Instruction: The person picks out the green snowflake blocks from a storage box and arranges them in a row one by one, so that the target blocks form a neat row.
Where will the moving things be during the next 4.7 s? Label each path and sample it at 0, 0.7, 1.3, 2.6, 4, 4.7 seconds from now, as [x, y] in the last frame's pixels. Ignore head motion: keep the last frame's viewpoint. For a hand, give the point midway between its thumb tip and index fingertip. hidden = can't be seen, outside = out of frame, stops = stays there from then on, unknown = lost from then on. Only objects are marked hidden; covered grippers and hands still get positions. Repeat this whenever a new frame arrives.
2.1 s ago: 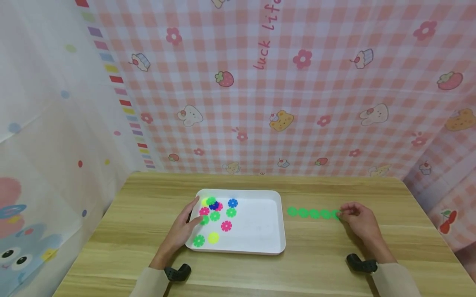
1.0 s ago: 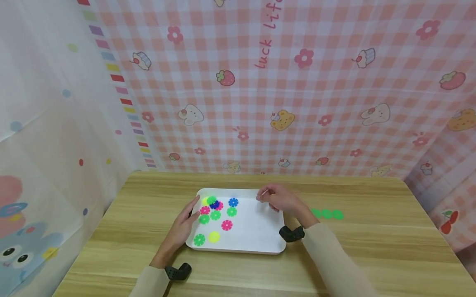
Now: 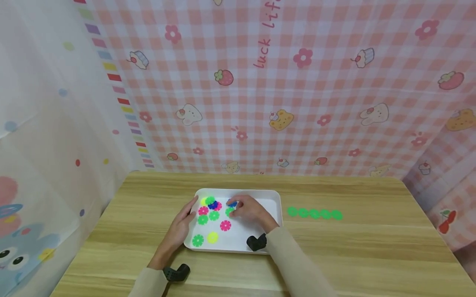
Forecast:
green snowflake block: [230, 212] [231, 213] [232, 216] [291, 189] [349, 214] [349, 215]
right hand: [228, 207] [229, 211] [230, 212] [288, 184] [341, 207] [342, 207]

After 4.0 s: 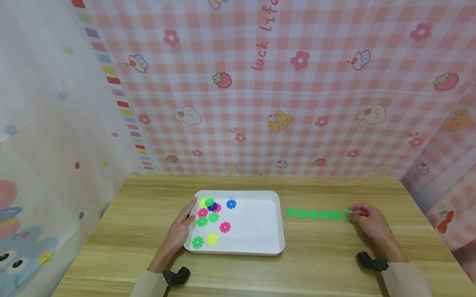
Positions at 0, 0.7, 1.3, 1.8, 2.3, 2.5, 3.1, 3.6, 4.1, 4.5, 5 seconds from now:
green snowflake block: [197, 243] [197, 243] [197, 243] [197, 243] [197, 243] [197, 243] [197, 243] [198, 242] [201, 240] [202, 236] [205, 232]
right hand: [340, 207] [341, 208] [335, 201] [297, 194] [240, 207] [222, 215] [200, 233] [200, 237] [204, 236] [205, 232] [207, 226]

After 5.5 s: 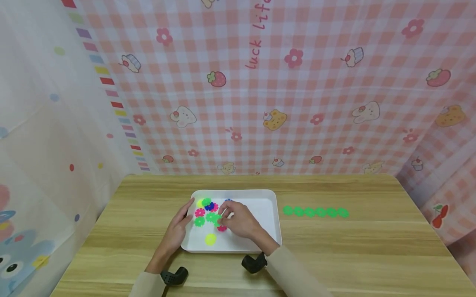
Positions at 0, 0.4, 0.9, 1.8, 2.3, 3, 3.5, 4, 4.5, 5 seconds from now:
green snowflake block: [219, 221] [245, 209] [279, 201] [351, 202] [358, 211] stops
right hand: [219, 216] [245, 205] [279, 197] [346, 198] [354, 207] [353, 207] [350, 204] [313, 190] [272, 190] [231, 203]

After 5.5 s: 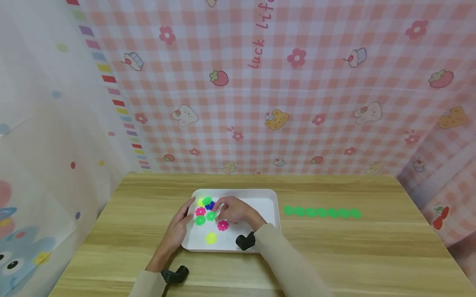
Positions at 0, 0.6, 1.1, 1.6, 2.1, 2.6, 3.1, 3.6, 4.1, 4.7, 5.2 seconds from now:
green snowflake block: [211, 216] [210, 216] [212, 216] [213, 217] [219, 215] [230, 205] [255, 193] [289, 188] [332, 193] [364, 203] [366, 211]
right hand: [215, 213] [211, 213] [212, 214] [215, 213] [220, 210] [229, 200] [254, 189] [288, 184] [328, 189] [360, 198] [362, 206]

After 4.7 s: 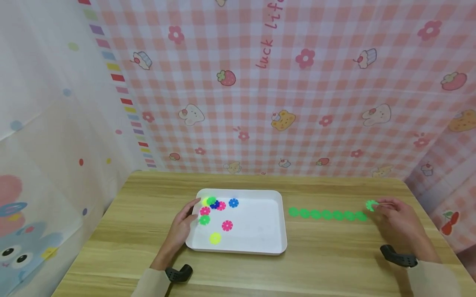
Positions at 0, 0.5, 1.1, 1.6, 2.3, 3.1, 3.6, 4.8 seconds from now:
green snowflake block: [371, 205] [373, 214] stops
right hand: [366, 201] [368, 209] [368, 211] [368, 211] [349, 197] [283, 193] [237, 205] [206, 216]

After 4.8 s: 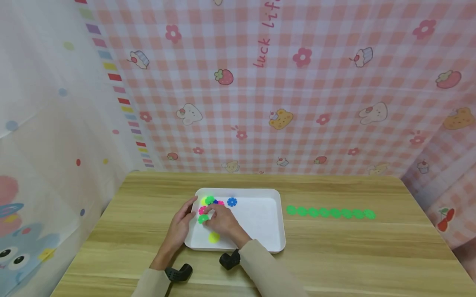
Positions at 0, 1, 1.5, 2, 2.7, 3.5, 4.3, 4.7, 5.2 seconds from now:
green snowflake block: [203, 219] [203, 221] [204, 220] [204, 220] [214, 214] [255, 195] [321, 196] [359, 205] [379, 208]
right hand: [204, 216] [205, 218] [206, 217] [207, 216] [217, 209] [256, 192] [319, 192] [354, 200] [372, 203]

